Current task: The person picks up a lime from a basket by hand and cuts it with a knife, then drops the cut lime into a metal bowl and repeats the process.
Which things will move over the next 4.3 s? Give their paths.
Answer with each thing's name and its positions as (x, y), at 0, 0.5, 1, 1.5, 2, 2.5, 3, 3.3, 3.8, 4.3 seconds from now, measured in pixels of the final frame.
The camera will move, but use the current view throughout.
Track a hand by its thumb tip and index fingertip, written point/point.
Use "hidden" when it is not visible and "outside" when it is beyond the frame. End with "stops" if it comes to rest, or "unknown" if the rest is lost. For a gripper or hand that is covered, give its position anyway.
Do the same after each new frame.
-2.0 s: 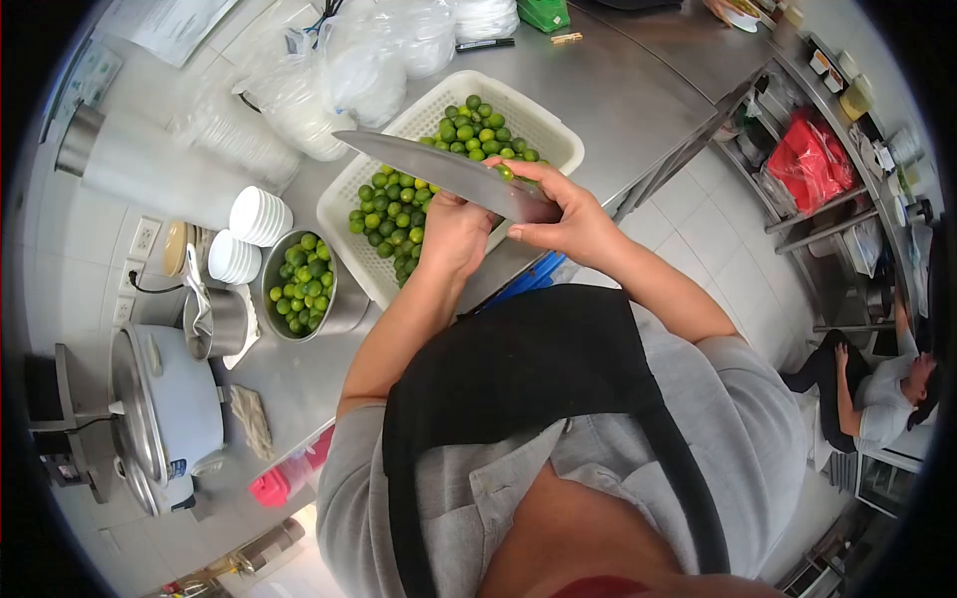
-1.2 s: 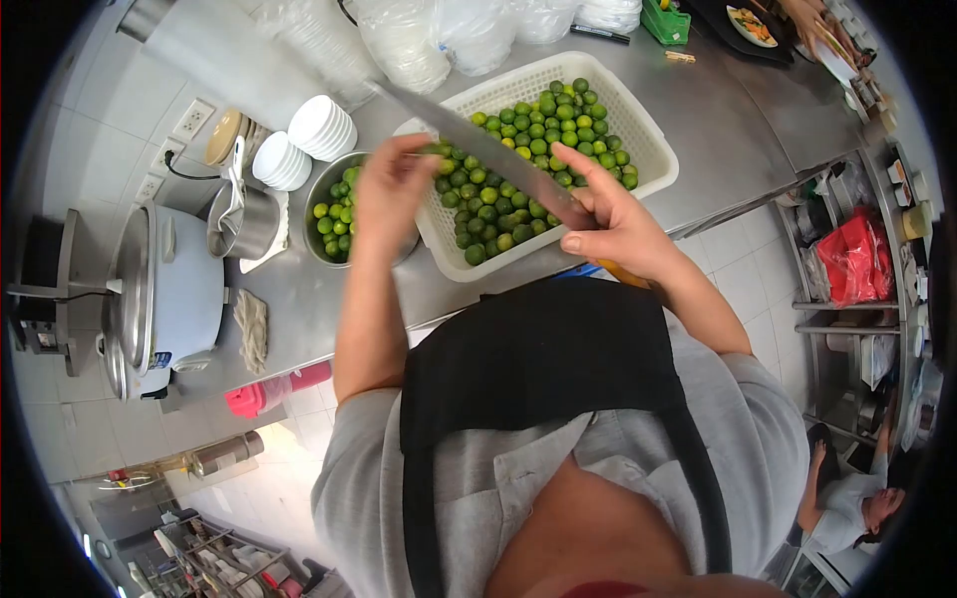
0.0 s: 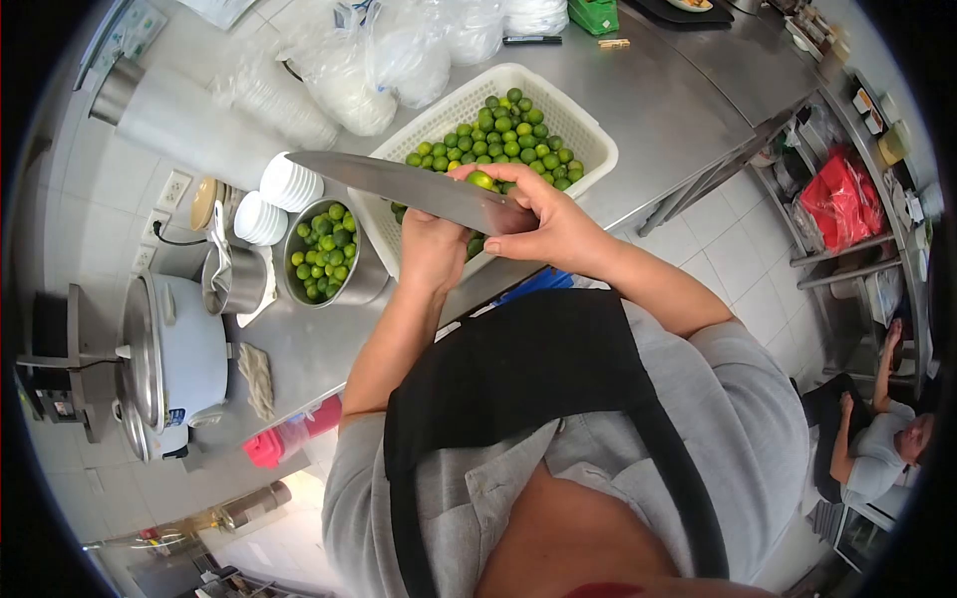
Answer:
large knife with orange handle: (456, 202) (457, 197) (490, 159) (503, 147) (460, 202) (462, 211) (459, 190) (494, 163) (492, 164) (511, 156)
small green lime: hidden hidden (395, 187) (463, 170) (488, 185) (481, 194) (469, 198) (356, 203) hidden hidden
left hand: (473, 197)/(467, 167) (464, 205)/(466, 182) (392, 206)/(390, 187) (451, 180)/(460, 153) (485, 202)/(474, 172) (474, 210)/(470, 183) (455, 202)/(459, 186) (362, 208)/(353, 196) (394, 190)/(385, 180) (460, 176)/(469, 158)
right hand: (494, 245)/(484, 171) (499, 244)/(477, 177) (517, 215)/(509, 158) (531, 207)/(518, 155) (497, 251)/(490, 177) (507, 258)/(486, 180) (510, 247)/(482, 193) (533, 214)/(498, 173) (531, 217)/(511, 170) (520, 197)/(500, 160)

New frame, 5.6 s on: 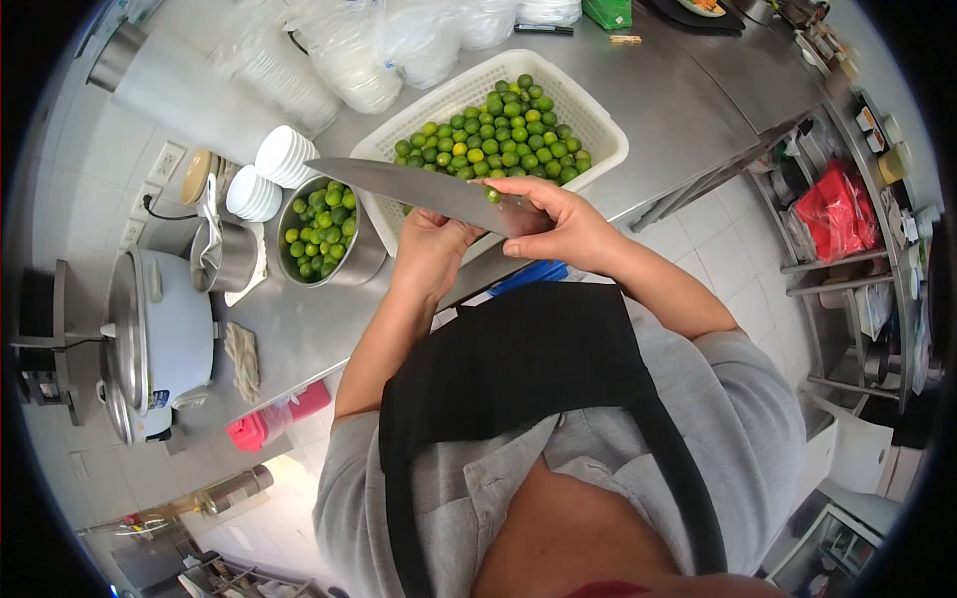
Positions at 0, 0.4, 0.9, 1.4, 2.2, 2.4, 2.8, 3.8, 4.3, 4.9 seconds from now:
large knife with orange handle: (473, 205) (516, 130) (520, 138) (470, 182) (475, 190) (466, 202) (515, 137) (452, 201) (456, 211) (440, 209)
small green lime: (490, 196) (340, 185) hidden hidden hidden hidden hidden hidden hidden hidden
small green lime: hidden hidden (443, 143) (495, 166) (491, 183) hidden hidden hidden hidden hidden
small green lime: hidden hidden hidden hidden hidden hidden (402, 151) (471, 178) (466, 186) (460, 200)
left hand: (473, 208)/(474, 184) (354, 176)/(344, 162) (438, 159)/(437, 146) (485, 179)/(487, 155) (476, 194)/(477, 174) (446, 201)/(443, 180) (398, 165)/(393, 147) (462, 187)/(465, 168) (454, 192)/(460, 176) (452, 213)/(447, 190)
right hand: (510, 248)/(488, 179) (541, 188)/(529, 145) (547, 200)/(533, 152) (504, 230)/(498, 156) (511, 239)/(492, 165) (512, 252)/(486, 181) (538, 191)/(526, 148) (493, 248)/(481, 165) (499, 257)/(480, 183) (490, 260)/(466, 195)

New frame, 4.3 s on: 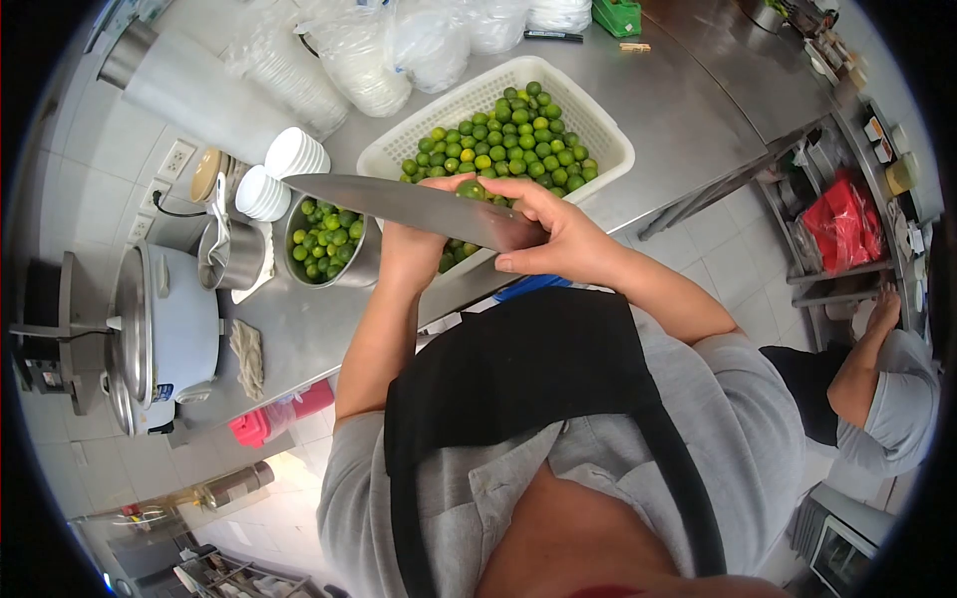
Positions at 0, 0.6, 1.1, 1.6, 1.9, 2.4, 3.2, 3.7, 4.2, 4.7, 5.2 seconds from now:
large knife with orange handle: (461, 218) (445, 215) (510, 154) (480, 170) (440, 211) (438, 223) (437, 219) (434, 218) (433, 237) (435, 226) (511, 160)
small green lime: hidden hidden (427, 144) (447, 163) (465, 180) (454, 176) (467, 192) (457, 194) (450, 217) hidden hidden
left hand: (459, 199)/(465, 183) (456, 219)/(452, 197) (426, 157)/(418, 140) (453, 170)/(457, 145) (448, 184)/(452, 160) (441, 181)/(448, 157) (456, 196)/(466, 174) (446, 203)/(448, 180) (439, 226)/(443, 200) (346, 208)/(338, 189) (452, 165)/(452, 152)
right hand: (502, 264)/(485, 191) (492, 267)/(471, 202) (543, 210)/(533, 160) (516, 223)/(512, 152) (484, 254)/(474, 168) (488, 269)/(474, 171) (481, 265)/(468, 178) (476, 261)/(458, 185) (489, 276)/(456, 207) (491, 278)/(465, 184) (537, 219)/(531, 164)

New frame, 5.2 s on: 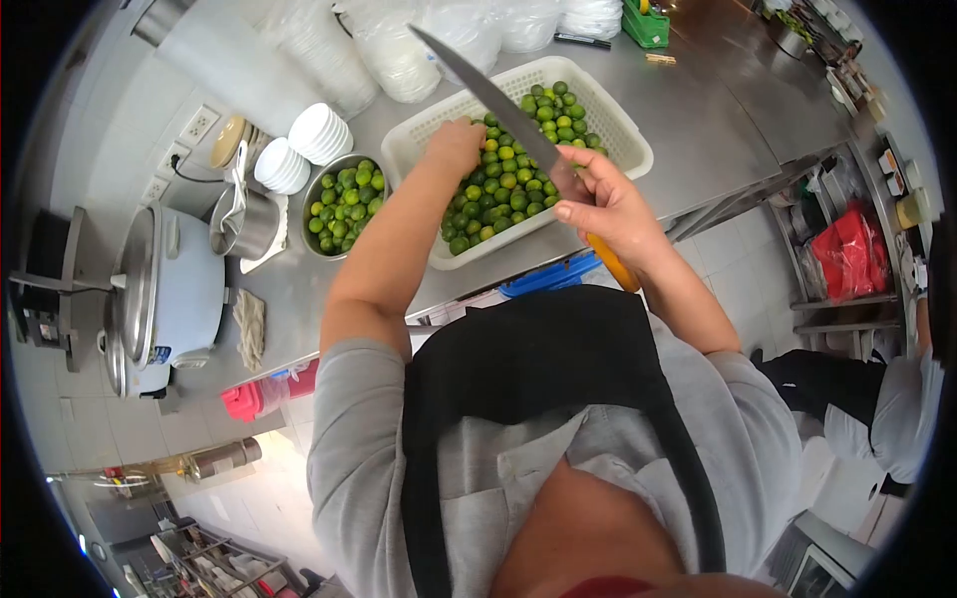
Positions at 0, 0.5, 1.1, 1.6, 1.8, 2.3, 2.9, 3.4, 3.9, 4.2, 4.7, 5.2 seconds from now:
large knife with orange handle: (538, 147) (541, 128) (456, 185) (468, 191) (460, 185) (455, 194) (511, 150) (499, 142) (463, 178) (446, 206) (435, 208) (439, 215)
small green lime: hidden (479, 129) (480, 167) (479, 170) (485, 171) hidden hidden hidden hidden hidden hidden hidden
small green lime: hidden hidden hidden hidden hidden hidden hidden (471, 161) (467, 160) (469, 176) (465, 184) (456, 193)
left hand: (476, 153)/(476, 141) (465, 131)/(473, 113) (474, 172)/(480, 154) (471, 174)/(482, 156) (479, 183)/(479, 159) (395, 185)/(387, 170) (461, 174)/(461, 163) (452, 165)/(471, 147) (453, 185)/(456, 153) (439, 183)/(458, 154) (454, 195)/(457, 170) (445, 212)/(441, 181)
right hand: (559, 204)/(556, 154) (561, 189)/(554, 144) (494, 233)/(485, 150) (508, 237)/(492, 158) (502, 231)/(484, 160) (498, 246)/(480, 160) (537, 204)/(527, 151) (527, 198)/(512, 150) (495, 227)/(486, 152) (487, 249)/(475, 163) (477, 253)/(467, 171) (481, 258)/(461, 183)

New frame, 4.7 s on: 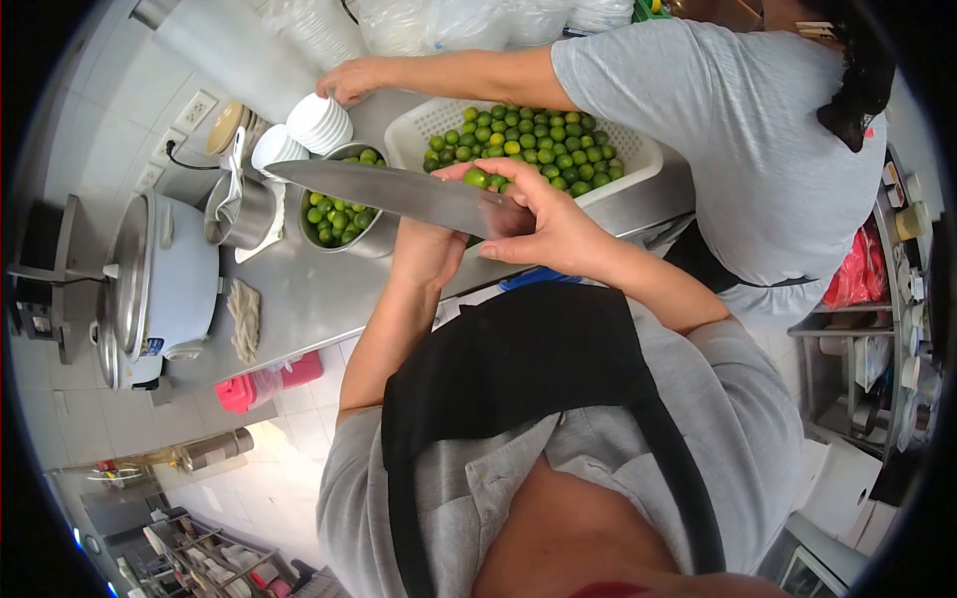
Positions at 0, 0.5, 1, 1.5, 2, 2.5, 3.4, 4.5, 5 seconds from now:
large knife with orange handle: (446, 203) (449, 210) (438, 200) (511, 137) (512, 153) (461, 199) (495, 166) (504, 167) (465, 202)
small green lime: (476, 179) (467, 188) (458, 192) hidden hidden hidden hidden hidden hidden
small green lime: hidden hidden hidden hidden (486, 164) (485, 179) (328, 210) hidden hidden
left hand: (465, 190)/(466, 164) (455, 208)/(451, 175) (446, 211)/(443, 185) (446, 157)/(448, 148) (488, 170)/(487, 150) (475, 194)/(469, 168) (345, 203)/(329, 187) (482, 164)/(487, 149) (475, 177)/(484, 155)
right hand: (488, 252)/(479, 166) (491, 256)/(472, 178) (485, 255)/(457, 183) (539, 200)/(529, 143) (541, 212)/(535, 144) (502, 247)/(488, 168) (528, 229)/(518, 155) (533, 223)/(525, 159) (503, 255)/(501, 161)

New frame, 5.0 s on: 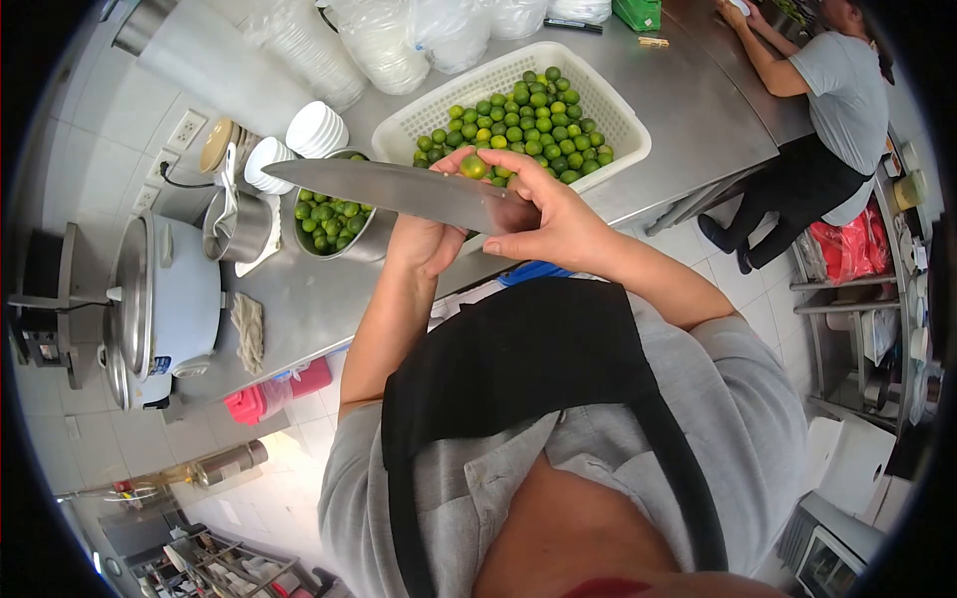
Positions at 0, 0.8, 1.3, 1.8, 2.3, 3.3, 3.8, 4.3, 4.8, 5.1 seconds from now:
large knife with orange handle: (449, 199) (450, 194) (446, 208) (434, 195) (438, 202) (533, 134) (462, 162) (447, 178) (443, 179) (432, 184)
small green lime: (473, 167) (471, 176) (470, 191) (460, 190) (366, 201) hidden hidden hidden hidden hidden
small green lime: hidden hidden hidden hidden hidden (471, 139) (474, 149) (477, 159) (459, 160) (458, 170)
left hand: (458, 173)/(467, 151) (458, 191)/(456, 162) (460, 211)/(454, 182) (448, 207)/(441, 185) (424, 205)/(410, 185) (461, 146)/(467, 126) (436, 158)/(446, 138) (474, 172)/(481, 152) (452, 177)/(452, 154) (453, 192)/(448, 165)
right hand: (491, 248)/(482, 156) (493, 244)/(470, 162) (495, 256)/(467, 179) (478, 242)/(452, 180) (478, 247)/(461, 187) (558, 190)/(547, 132) (498, 215)/(490, 132) (485, 220)/(483, 141) (484, 220)/(467, 152) (479, 228)/(452, 162)

